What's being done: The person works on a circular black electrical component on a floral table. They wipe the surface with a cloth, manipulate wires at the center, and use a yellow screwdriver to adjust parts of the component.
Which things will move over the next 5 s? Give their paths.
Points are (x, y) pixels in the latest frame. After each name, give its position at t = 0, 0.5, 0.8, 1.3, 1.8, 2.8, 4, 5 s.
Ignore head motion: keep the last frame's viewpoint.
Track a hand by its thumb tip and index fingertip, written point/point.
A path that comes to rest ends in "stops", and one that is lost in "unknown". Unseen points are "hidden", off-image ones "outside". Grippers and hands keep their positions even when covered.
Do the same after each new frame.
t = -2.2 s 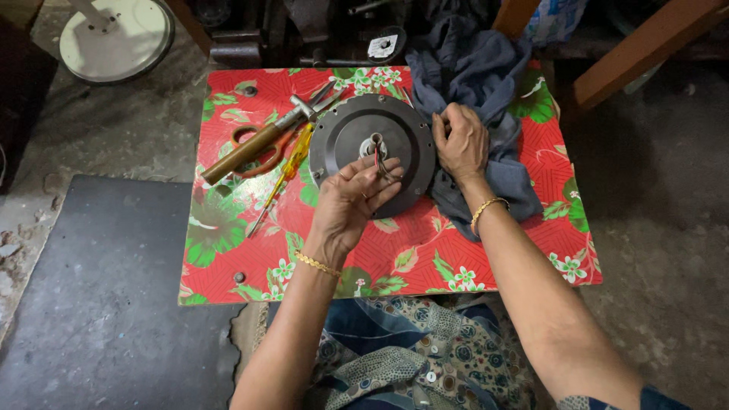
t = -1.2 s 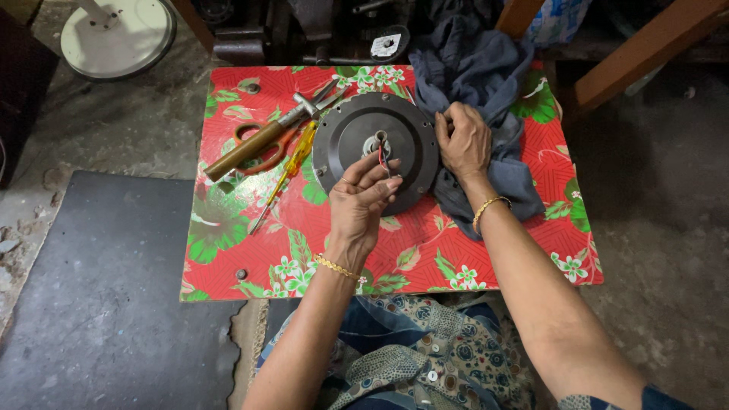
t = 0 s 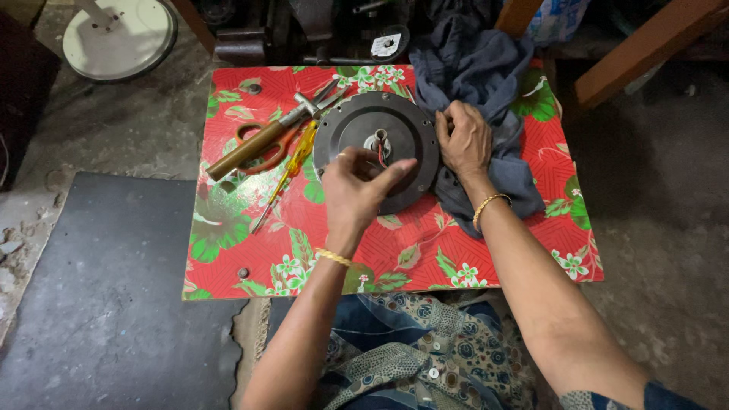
left hand: (398, 162)/(375, 167) (373, 158)/(366, 159) (379, 147)/(373, 148) (386, 130)/(375, 135) (351, 123)/(337, 105) (325, 155)/(395, 129) (412, 169)/(472, 163) (433, 179)/(454, 170)
right hand: (438, 112)/(451, 120) (438, 112)/(450, 120) (438, 112)/(450, 119) (437, 112)/(450, 119) (437, 112)/(450, 121) (476, 135)/(515, 124) (450, 161)/(458, 164) (451, 187)/(453, 159)

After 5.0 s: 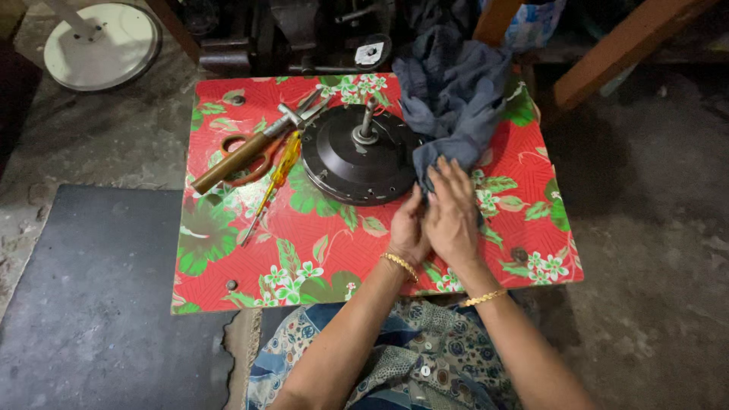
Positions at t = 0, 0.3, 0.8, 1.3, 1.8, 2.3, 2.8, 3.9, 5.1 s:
left hand: (417, 184)/(438, 175) (432, 186)/(442, 174) (443, 195)/(449, 178) (441, 191)/(442, 176) (409, 167)/(389, 140) (388, 126)/(362, 116) (363, 137)/(355, 106) (375, 147)/(377, 115) (383, 149)/(374, 110)
right hand: (435, 192)/(436, 165) (442, 174)/(444, 166) (431, 150)/(458, 161) (436, 149)/(444, 146) (438, 149)/(451, 147) (441, 149)/(452, 149) (436, 161)/(437, 147) (477, 163)/(504, 143) (392, 125)/(394, 119)

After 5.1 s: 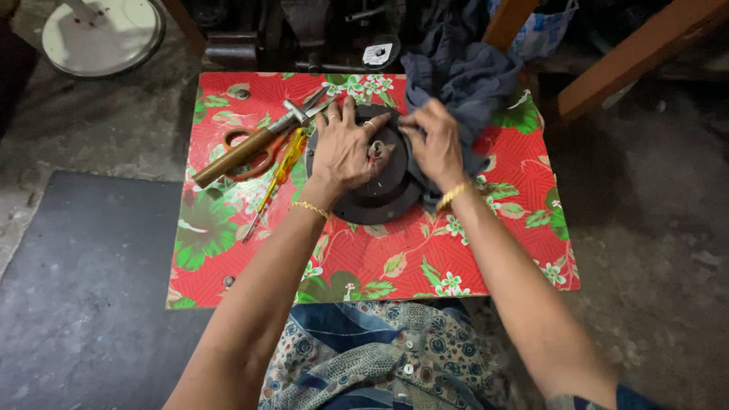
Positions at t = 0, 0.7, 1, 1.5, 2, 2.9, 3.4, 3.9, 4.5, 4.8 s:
round black fan motor with shaft and wires: (366, 164) (366, 162) (363, 163) (357, 162) (365, 158) (358, 151) (360, 158) (355, 154) stops
blue-grey cloth: (458, 109) (459, 110) (453, 123) (453, 116) (455, 121) (452, 114) (456, 113) (449, 121) (447, 114) (450, 108)
left hand: (394, 149)/(387, 109) (394, 148)/(389, 108) (381, 144)/(367, 103) (376, 137)/(362, 102) (373, 122)/(309, 123) (371, 132)/(353, 99) (370, 134)/(362, 115) (363, 134)/(334, 106) (395, 138)/(345, 80) (388, 130)/(364, 106)
right hand: (405, 125)/(407, 119) (414, 136)/(411, 123) (416, 198)/(411, 183) (410, 128)/(410, 114) (432, 160)/(435, 146) (412, 154)/(405, 134) (402, 115)/(397, 108) (398, 166)/(409, 151) (418, 140)/(415, 128) (404, 126)/(404, 114)

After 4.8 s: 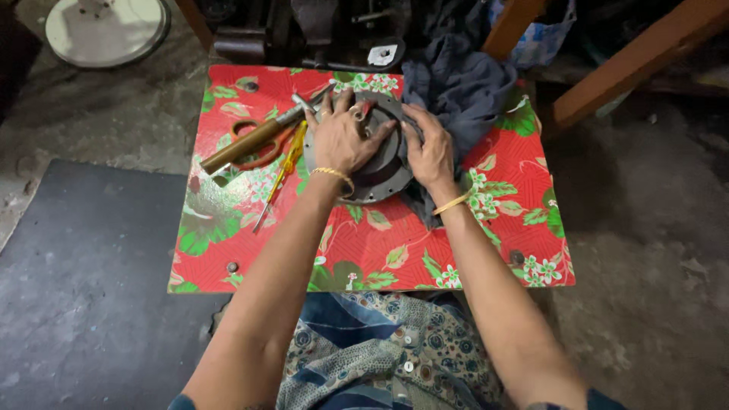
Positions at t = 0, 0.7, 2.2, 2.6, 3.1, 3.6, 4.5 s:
left hand: (394, 127)/(371, 103) (379, 122)/(371, 102) (390, 117)/(359, 94) (386, 119)/(357, 100) (382, 113)/(357, 101) (394, 138)/(326, 121) (391, 127)/(365, 94)
right hand: (410, 124)/(410, 113) (415, 123)/(408, 98) (410, 153)/(413, 130) (413, 134)/(410, 120) (415, 148)/(414, 132) (445, 142)/(448, 134) (407, 177)/(406, 159)

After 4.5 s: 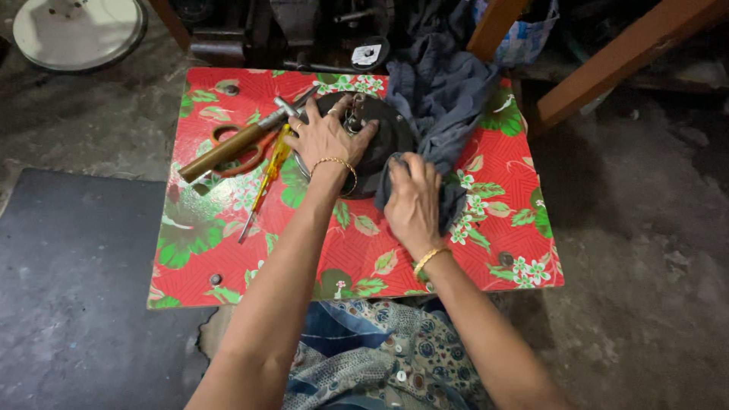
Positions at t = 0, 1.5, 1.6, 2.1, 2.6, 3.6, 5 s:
round black fan motor with shaft and wires: (355, 145) (355, 150) (355, 150) (356, 151) (363, 151) (367, 147) (371, 151)
blue-grey cloth: (441, 120) (444, 109) (443, 110) (455, 136) (463, 128) stops
left hand: (376, 129)/(349, 97) (374, 143)/(353, 105) (373, 149)/(353, 109) (377, 151)/(354, 107) (371, 180)/(335, 109) (362, 146)/(353, 141) (310, 124)/(354, 122)
right hand: (395, 179)/(392, 161) (418, 124)/(412, 113) (414, 122)/(408, 114) (493, 136)/(496, 122) (420, 187)/(431, 167) (427, 177)/(438, 170) (429, 171)/(436, 166)

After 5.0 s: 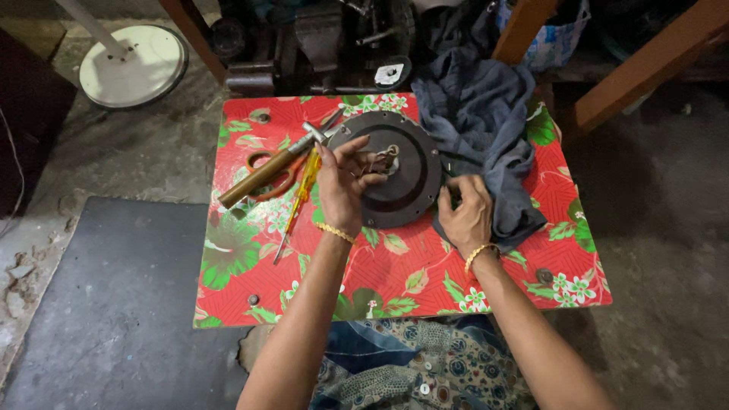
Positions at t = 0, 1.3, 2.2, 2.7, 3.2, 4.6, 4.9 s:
left hand: (322, 146)/(366, 141) (390, 158)/(382, 153) (399, 153)/(396, 146) (406, 147)/(404, 135) (387, 154)/(379, 134) (397, 153)/(396, 143) (407, 145)/(398, 140)
right hand: (443, 185)/(451, 180) (401, 119)/(401, 126) (441, 142)/(447, 150) stops

